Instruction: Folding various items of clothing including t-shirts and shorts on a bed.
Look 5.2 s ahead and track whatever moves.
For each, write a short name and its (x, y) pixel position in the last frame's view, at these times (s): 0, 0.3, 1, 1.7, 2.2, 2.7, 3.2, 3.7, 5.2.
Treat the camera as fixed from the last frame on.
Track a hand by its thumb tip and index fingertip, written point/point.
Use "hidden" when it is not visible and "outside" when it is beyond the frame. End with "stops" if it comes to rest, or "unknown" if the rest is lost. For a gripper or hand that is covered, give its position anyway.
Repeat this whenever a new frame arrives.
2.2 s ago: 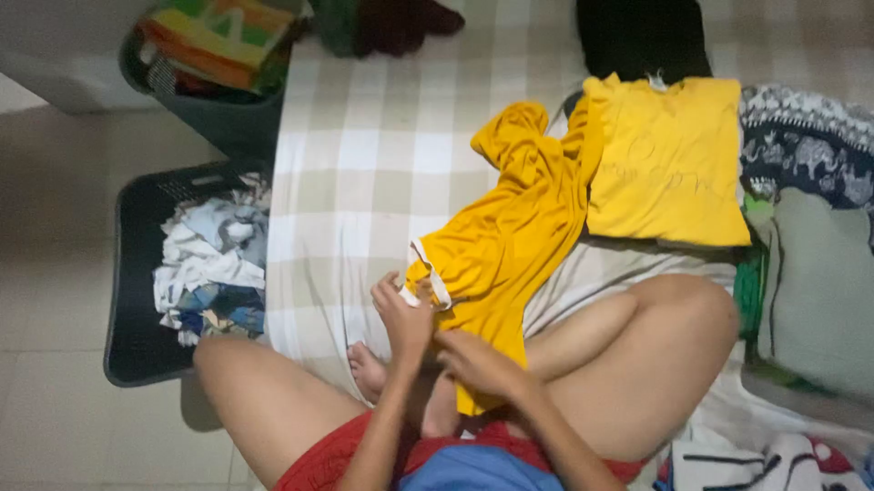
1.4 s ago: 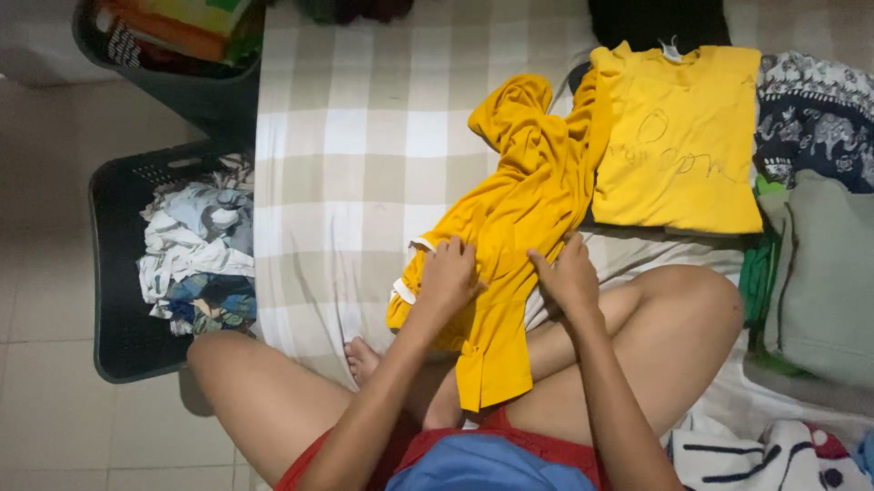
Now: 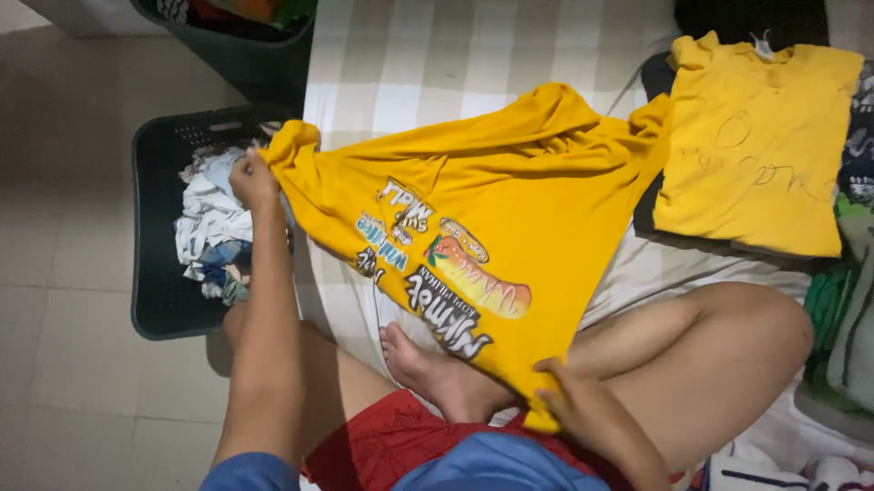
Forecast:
yellow printed t-shirt with white collar: (485, 232) (498, 232) (546, 174) (537, 185) (555, 198) outside (493, 163) (512, 187) (488, 196)
left hand: (254, 148)/(259, 164) (326, 159)/(277, 147) (477, 9)/outside (528, 367)/(518, 358) (379, 323)/(388, 297) outside/(28, 37) (321, 290)/(294, 282) (289, 352)/(299, 346) (269, 263)/(264, 265)
right hand: (547, 384)/(545, 366) (616, 230)/(639, 222) (746, 121)/(749, 118) (746, 129)/(759, 145) (804, 156)/(784, 143) outside (711, 265)/(716, 245) (756, 319)/(756, 299) (681, 261)/(704, 255)

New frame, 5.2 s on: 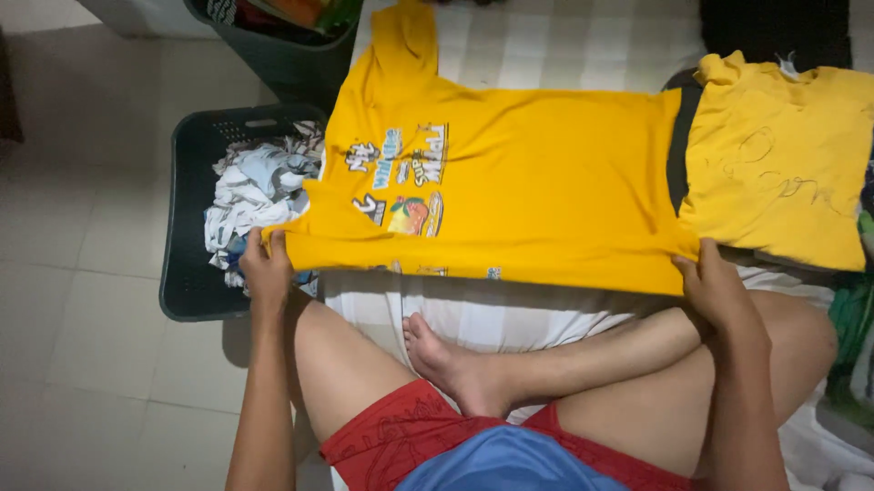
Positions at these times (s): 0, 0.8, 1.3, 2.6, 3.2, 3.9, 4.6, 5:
yellow printed t-shirt with white collar: (492, 184) (493, 186) (504, 190) (504, 190) (499, 186) (502, 191) (514, 201) (511, 203)
left hand: (283, 232)/(278, 235) (328, 163)/(323, 159) (321, 206)/(303, 207) (370, 260)/(363, 229) (382, 199)/(390, 169) (386, 135)/(379, 106) (413, 53)/(405, 22) (348, 138)/(338, 135)
right hand: (675, 258)/(698, 255) (676, 215)/(690, 211) (608, 226)/(627, 210) (528, 267)/(536, 232) (578, 246)/(587, 226) (592, 156)/(601, 126) (644, 105)/(642, 93) (676, 165)/(681, 153)

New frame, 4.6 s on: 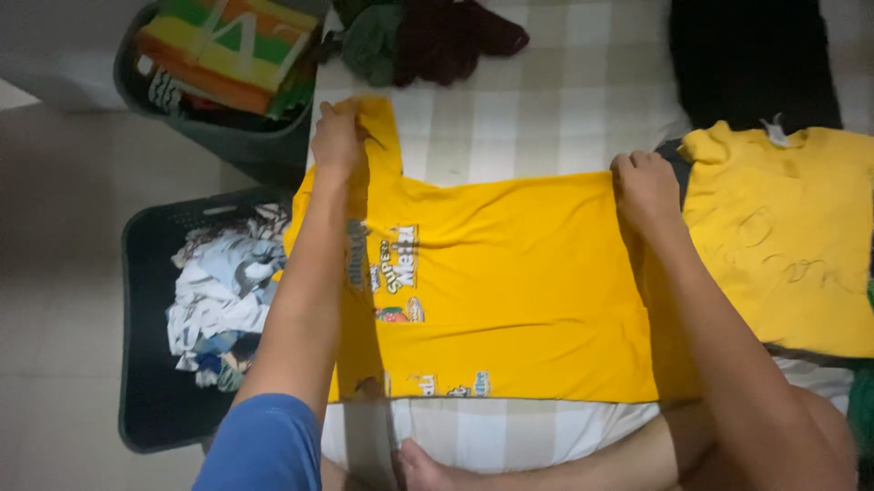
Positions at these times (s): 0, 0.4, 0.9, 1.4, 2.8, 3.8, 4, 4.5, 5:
yellow printed t-shirt with white collar: (492, 286) (489, 312) (488, 323) (486, 321) (524, 305) (454, 317) (455, 309) (456, 305) (460, 300)
left hand: (367, 132)/(354, 101) (292, 262)/(279, 262) (331, 331)/(292, 326) (339, 364)/(321, 362) (732, 417)/(744, 383) (357, 378)/(344, 373) (406, 368)/(380, 348) (526, 363)/(509, 321) (433, 344)/(404, 311)
right hand: (621, 178)/(618, 166) (665, 257)/(669, 244) (638, 316)/(649, 300) (647, 308)/(656, 292) (744, 248)/(775, 235) (479, 326)/(489, 298) (548, 334)/(582, 315) (556, 337)/(552, 310) (534, 314)/(529, 286)

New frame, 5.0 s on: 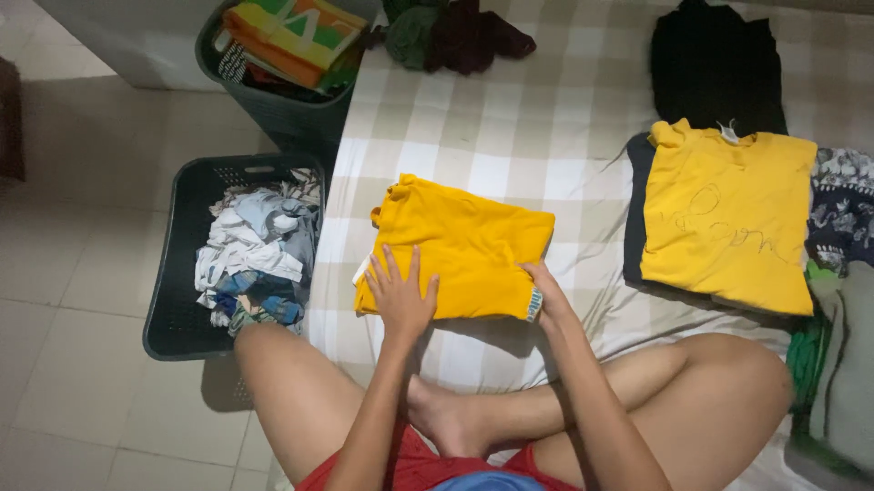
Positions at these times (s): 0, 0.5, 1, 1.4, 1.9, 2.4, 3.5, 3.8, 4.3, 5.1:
yellow printed t-shirt with white collar: (460, 252) (502, 182) (494, 266) (495, 283) (488, 292) (495, 291) (498, 281) (496, 278) (576, 285) (729, 198)
left hand: (435, 277)/(415, 247) (462, 207)/(493, 190) (415, 301)/(418, 290) (425, 338)/(411, 318) (423, 307)/(414, 300) (446, 199)/(457, 188) (458, 211)/(448, 195) (454, 279)/(439, 264) (540, 272)/(537, 240) (670, 224)/(643, 203)
right hand: (519, 265)/(517, 247) (518, 202)/(494, 163) (509, 359)/(507, 337) (548, 350)/(561, 334) (533, 337)/(548, 308) (468, 217)/(471, 219) (558, 261)/(572, 257) (535, 287)/(547, 276) (623, 284)/(618, 266) (781, 224)/(780, 224)

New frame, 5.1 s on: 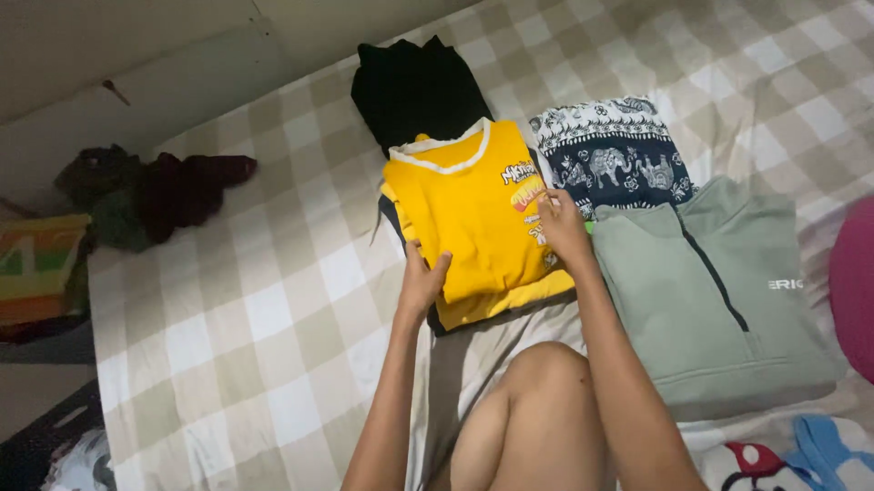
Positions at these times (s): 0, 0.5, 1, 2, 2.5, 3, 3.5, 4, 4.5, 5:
yellow printed t-shirt with white collar: (471, 215) (474, 227) (480, 217) (463, 279) stops
blue striped shorts: outside outside outside outside outside outside outside outside (207, 446) (212, 390)
left hand: (446, 256)/(420, 243) (437, 243)/(420, 245) (414, 180)/(385, 167) (241, 382)/(226, 377) outside (123, 482)/outside outside outside (311, 412)/(299, 412) (226, 260)/(227, 241)
right hand: (541, 201)/(544, 197) (538, 237)/(555, 211) (542, 242)/(566, 212) (317, 311)/(313, 274) outside/(49, 478) outside outside outside (319, 414)/(336, 385) (387, 423)/(381, 415)

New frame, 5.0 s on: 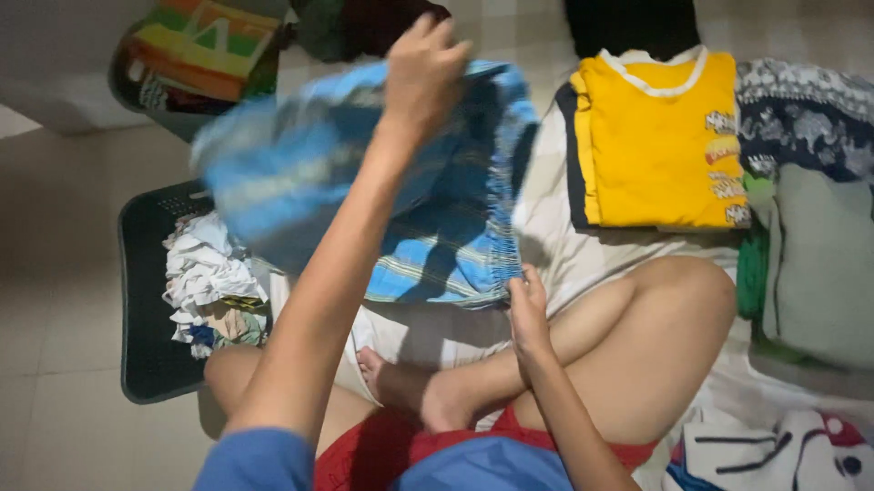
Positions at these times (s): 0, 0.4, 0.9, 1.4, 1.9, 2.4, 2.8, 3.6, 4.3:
blue striped shorts: (396, 184) (436, 206) (445, 239) (373, 47) (416, 179) (430, 200) (423, 288) (451, 214) (431, 244)
left hand: (453, 69)/(464, 48) (435, 219)/(420, 205) (321, 300)/(278, 297) (62, 78)/(83, 58) (271, 286)/(270, 280) (289, 321)/(270, 313) (231, 407)/(204, 378) (353, 168)/(308, 162) (323, 309)/(311, 303)
right hand: (513, 273)/(507, 268) (521, 287)/(546, 274) (543, 309)/(549, 259) outside (544, 206)/(544, 190) (537, 306)/(520, 274) (542, 383)/(529, 364) (566, 251)/(596, 244) (544, 236)/(581, 219)

